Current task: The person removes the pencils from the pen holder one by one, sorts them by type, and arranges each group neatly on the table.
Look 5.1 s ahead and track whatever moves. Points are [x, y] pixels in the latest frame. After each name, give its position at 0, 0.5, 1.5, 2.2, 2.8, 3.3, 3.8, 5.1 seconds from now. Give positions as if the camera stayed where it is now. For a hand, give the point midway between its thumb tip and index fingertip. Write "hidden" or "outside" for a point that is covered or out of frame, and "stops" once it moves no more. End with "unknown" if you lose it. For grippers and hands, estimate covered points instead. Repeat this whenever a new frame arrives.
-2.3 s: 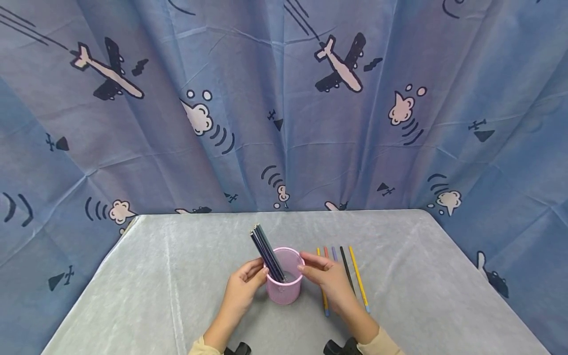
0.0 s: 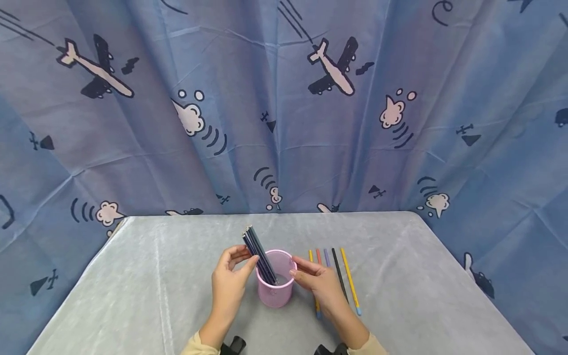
dark blue striped pencil with white eraser: hidden [257, 259] [257, 255] [251, 241] [238, 236] [231, 245] [232, 261] [236, 280]
left hand: [263, 250] [263, 250] [262, 243] [255, 227] [241, 219] [238, 224] [242, 236] [251, 258]

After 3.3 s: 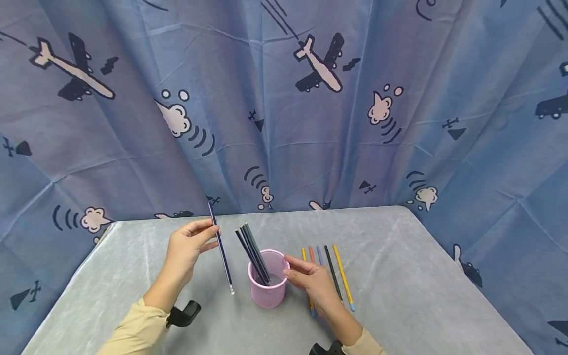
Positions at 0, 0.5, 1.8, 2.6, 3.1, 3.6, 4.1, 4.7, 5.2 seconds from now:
dark blue striped pencil with white eraser: [221, 248] [223, 263] [228, 282] [230, 285] stops
left hand: [228, 225] [233, 237] [243, 259] [245, 264] [245, 264] [244, 265] [244, 251] [249, 244] [255, 247]

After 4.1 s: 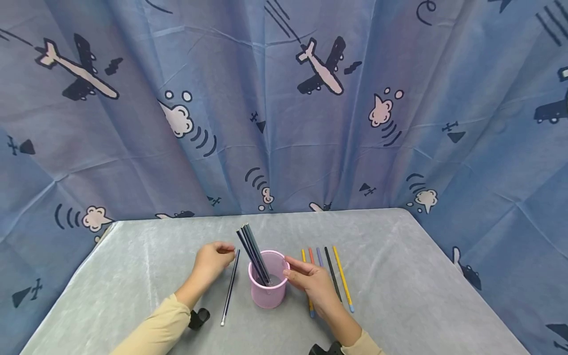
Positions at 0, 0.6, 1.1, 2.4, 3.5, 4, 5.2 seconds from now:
dark blue striped pencil with white eraser: hidden hidden hidden [251, 259] [244, 249] [236, 244] [223, 238]
left hand: [244, 251] [250, 244] [256, 247] [256, 242] [247, 230] [238, 223] [224, 215]

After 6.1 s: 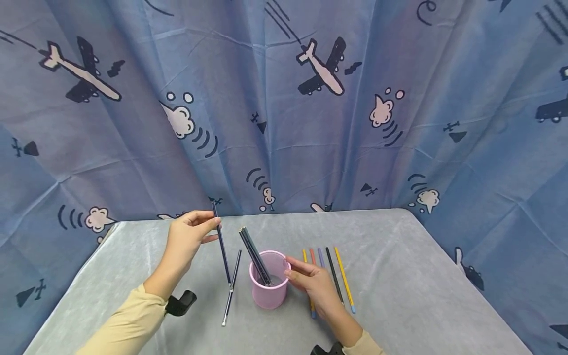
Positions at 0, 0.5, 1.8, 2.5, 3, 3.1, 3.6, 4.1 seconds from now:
dark blue striped pencil with white eraser: [223, 246] [224, 250] [219, 283] [221, 284] [219, 285] [220, 285] [219, 285] [218, 292]
left hand: [228, 217] [235, 220] [239, 254] [240, 258] [239, 260] [239, 259] [238, 261] [241, 255]

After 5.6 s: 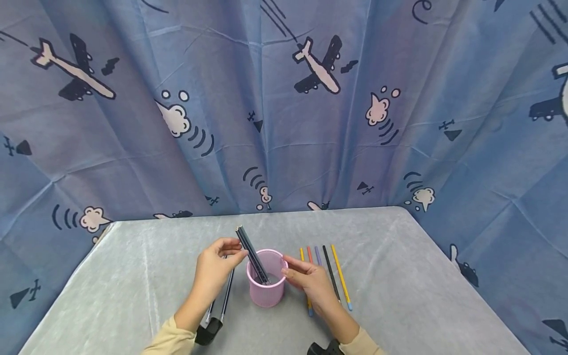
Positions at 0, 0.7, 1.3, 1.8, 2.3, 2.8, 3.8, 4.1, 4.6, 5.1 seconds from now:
dark blue striped pencil with white eraser: hidden [250, 257] [250, 257] [245, 250] [240, 246] [234, 241] [217, 242] [210, 246] [206, 249] [210, 261]
left hand: [255, 247] [254, 241] [255, 241] [248, 232] [243, 228] [236, 223] [217, 220] [210, 222] [210, 224] [219, 231]

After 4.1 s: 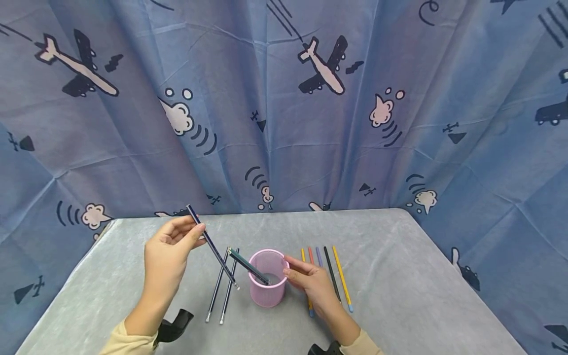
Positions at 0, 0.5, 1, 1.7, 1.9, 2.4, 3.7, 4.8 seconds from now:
dark blue striped pencil with white eraser: [213, 247] [208, 250] [212, 261] [206, 273] [206, 274] [204, 277] [206, 283] [195, 313]
left hand: [212, 222] [212, 224] [222, 231] [227, 242] [227, 243] [225, 249] [227, 257] [247, 260]

